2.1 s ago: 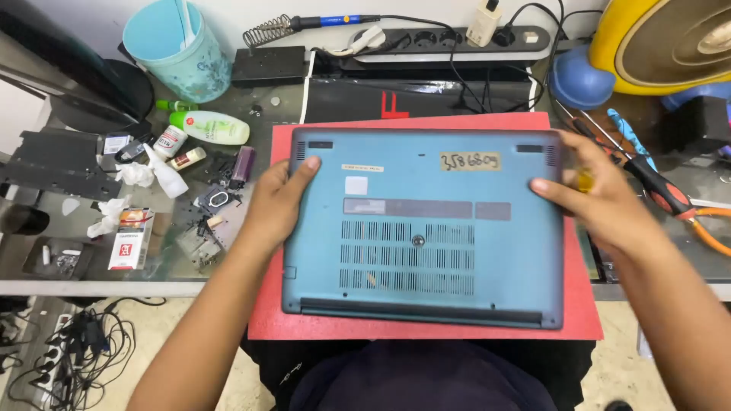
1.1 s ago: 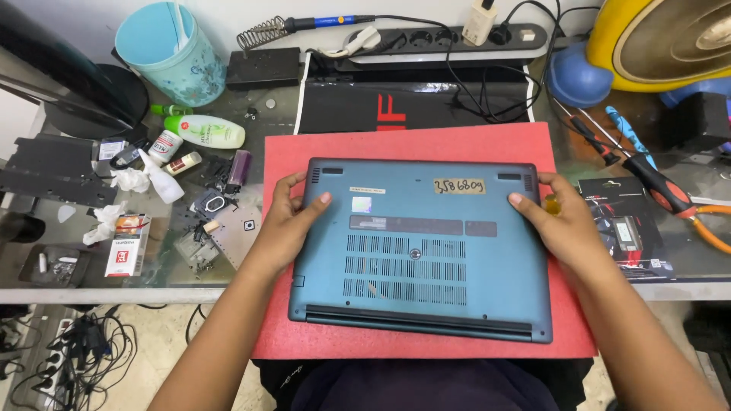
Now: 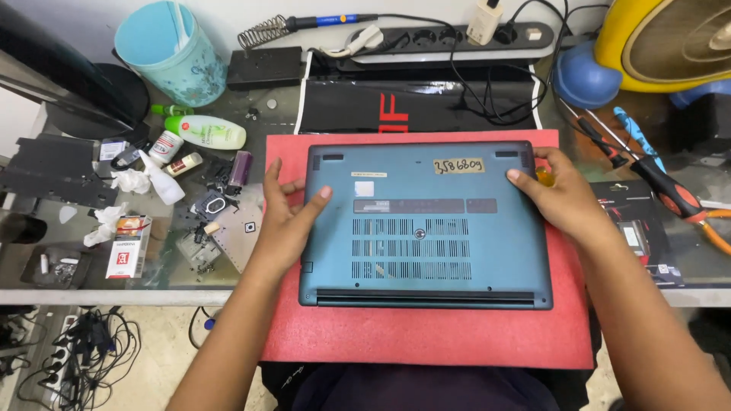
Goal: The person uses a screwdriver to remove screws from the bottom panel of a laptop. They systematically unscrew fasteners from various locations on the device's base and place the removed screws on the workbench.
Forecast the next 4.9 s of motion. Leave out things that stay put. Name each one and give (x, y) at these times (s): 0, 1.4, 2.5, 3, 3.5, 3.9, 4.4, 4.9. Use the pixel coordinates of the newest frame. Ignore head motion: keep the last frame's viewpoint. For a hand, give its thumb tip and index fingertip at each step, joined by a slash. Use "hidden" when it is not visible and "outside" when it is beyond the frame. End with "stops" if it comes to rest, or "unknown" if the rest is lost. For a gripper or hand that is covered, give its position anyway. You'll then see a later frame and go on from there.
yellow-handled screwdriver: (545, 177) (617, 298) (587, 296) (588, 288) (575, 288) (552, 291) stops
left hand: (324, 191)/(276, 160) (422, 305)/(399, 238) (426, 300)/(401, 246) (426, 295)/(400, 245) (452, 340)/(440, 266) (507, 329)/(507, 262) (514, 338)/(523, 258) (503, 278)/(534, 240)
right hand: (512, 172)/(522, 157) (616, 298)/(631, 291) (583, 300)/(598, 286) (585, 290)/(595, 269) (565, 290)/(611, 301) (595, 299)/(586, 304) (567, 300)/(597, 314) (614, 289)/(583, 289)

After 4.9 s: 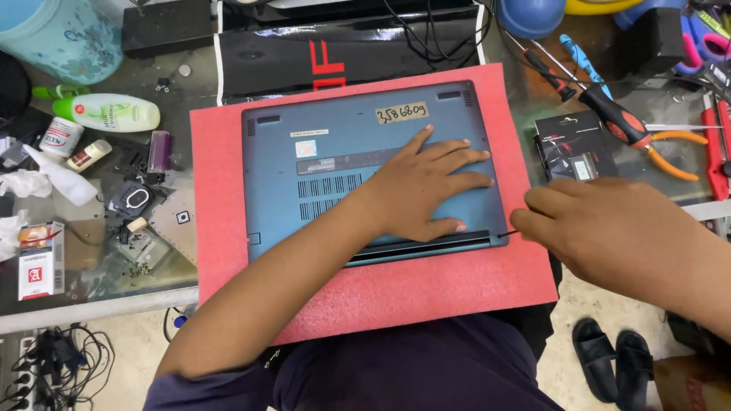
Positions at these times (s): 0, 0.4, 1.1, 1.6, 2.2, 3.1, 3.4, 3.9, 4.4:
yellow-handled screwdriver: (512, 233) (512, 233) (512, 234) (524, 224) (515, 233) stops
left hand: (463, 230)/(490, 185) (462, 232)/(484, 186) (472, 252)/(493, 229) (482, 235)/(506, 222) (488, 232)/(509, 222) (491, 244)/(511, 222) (490, 244)/(511, 223) (485, 240)/(508, 219) (484, 240)/(506, 222)
right hand: (572, 224)/(542, 229) (591, 230)/(532, 238) (565, 235)/(553, 236) (524, 242)/(554, 211) (563, 226)/(513, 210) (562, 223)/(553, 234) (570, 221)/(550, 233) (555, 228)/(546, 233) (586, 212)/(531, 215)

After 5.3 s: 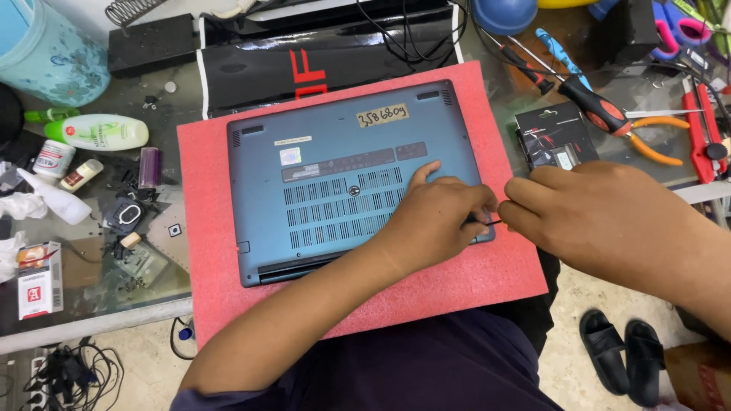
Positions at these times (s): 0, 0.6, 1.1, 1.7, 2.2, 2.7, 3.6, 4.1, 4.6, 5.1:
yellow-handled screwdriver: (499, 221) (558, 192) (569, 199) (560, 198) (483, 184) (470, 208) (454, 226) (438, 225) (452, 223) (438, 224)
left hand: (479, 226)/(492, 214) (231, 152)/(229, 125) (149, 124)/(165, 111) (174, 144)/(147, 99) (279, 317)/(258, 301) (234, 296)/(278, 290) (394, 288)/(384, 269) (406, 281)/(395, 253) (435, 232)/(457, 208) (446, 232)/(444, 211)
right hand: (533, 209)/(543, 218) (567, 199)/(559, 187) (570, 203)/(567, 191) (560, 211)/(571, 200) (479, 181)/(502, 157) (462, 213)/(471, 189) (441, 230)/(461, 227) (443, 225)/(453, 229) (437, 217)/(466, 221) (434, 234)/(458, 218)

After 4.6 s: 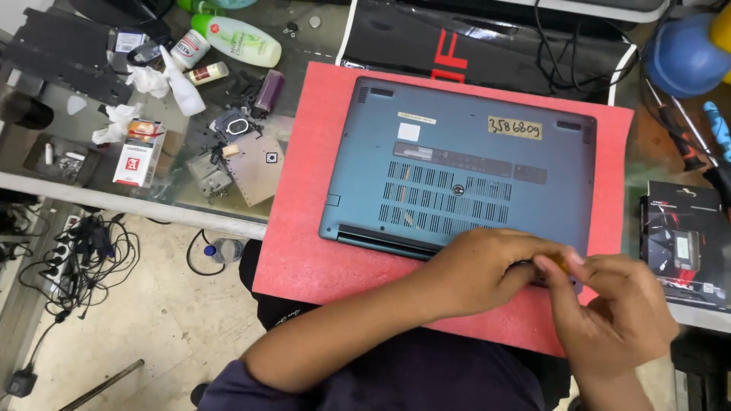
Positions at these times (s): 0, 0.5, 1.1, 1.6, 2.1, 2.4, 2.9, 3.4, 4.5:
yellow-handled screwdriver: (556, 264) (551, 260) (545, 262) (537, 261) (529, 261) (542, 256) (527, 261) (530, 261) (544, 265)
left hand: (536, 266)/(573, 252) (549, 270)/(557, 249) (539, 277)/(534, 233) (488, 259)/(501, 243) (486, 257)/(499, 248) (487, 258)/(499, 245) (493, 262)/(499, 247) (482, 245)/(484, 245) (499, 274)/(495, 246)
right hand: (542, 252)/(575, 268) (542, 268)/(577, 263) (544, 265)/(598, 272) (577, 253)/(561, 271) (587, 251)/(570, 268) (528, 266)/(596, 270) (585, 256)/(559, 264) (570, 255)/(565, 261) (589, 257)/(580, 271)

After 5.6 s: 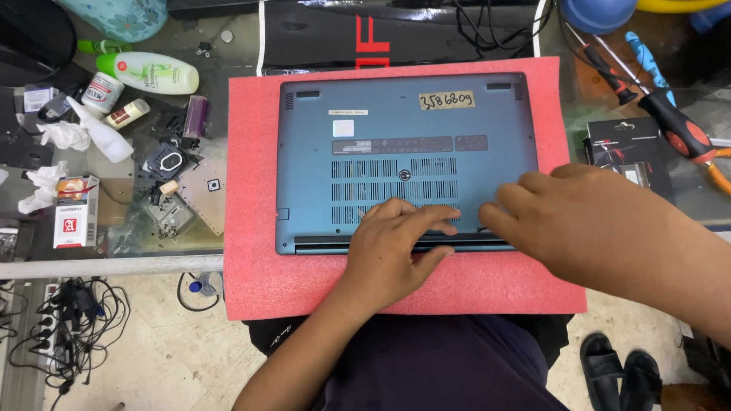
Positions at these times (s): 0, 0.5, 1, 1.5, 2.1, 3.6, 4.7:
yellow-handled screwdriver: (488, 229) (488, 229) (488, 228) (463, 220) (478, 222) (478, 220) (367, 208)
tiny laptop screw: (480, 231) (479, 229) (479, 228) (446, 221) hidden hidden hidden
left hand: (450, 248)/(457, 214) (453, 250)/(458, 218) (460, 249)/(457, 213) (453, 229)/(444, 214) (198, 63)/(212, 41) (208, 65)/(225, 55) (336, 252)/(283, 200)
right hand: (556, 212)/(522, 227) (543, 208)/(526, 234) (557, 206)/(539, 230) (508, 202)/(504, 218) (488, 238)/(485, 219) (488, 232)/(486, 216) (364, 215)/(361, 203)

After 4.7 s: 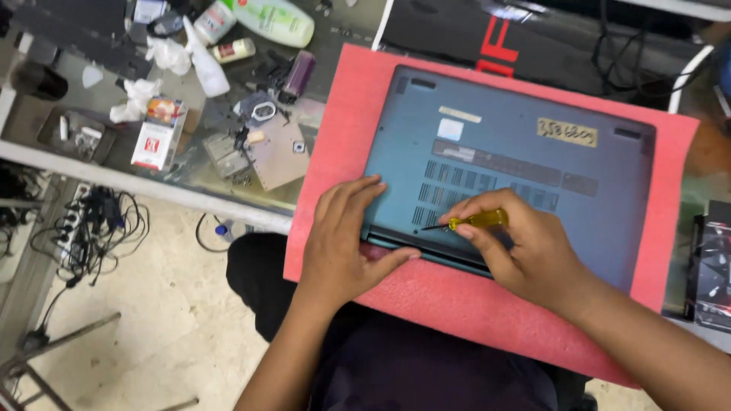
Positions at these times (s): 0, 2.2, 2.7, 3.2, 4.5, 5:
yellow-handled screwdriver: (471, 221) hidden hidden hidden (433, 225) hidden
right hand: (465, 227)/(465, 214) (453, 248)/(461, 237) unknown

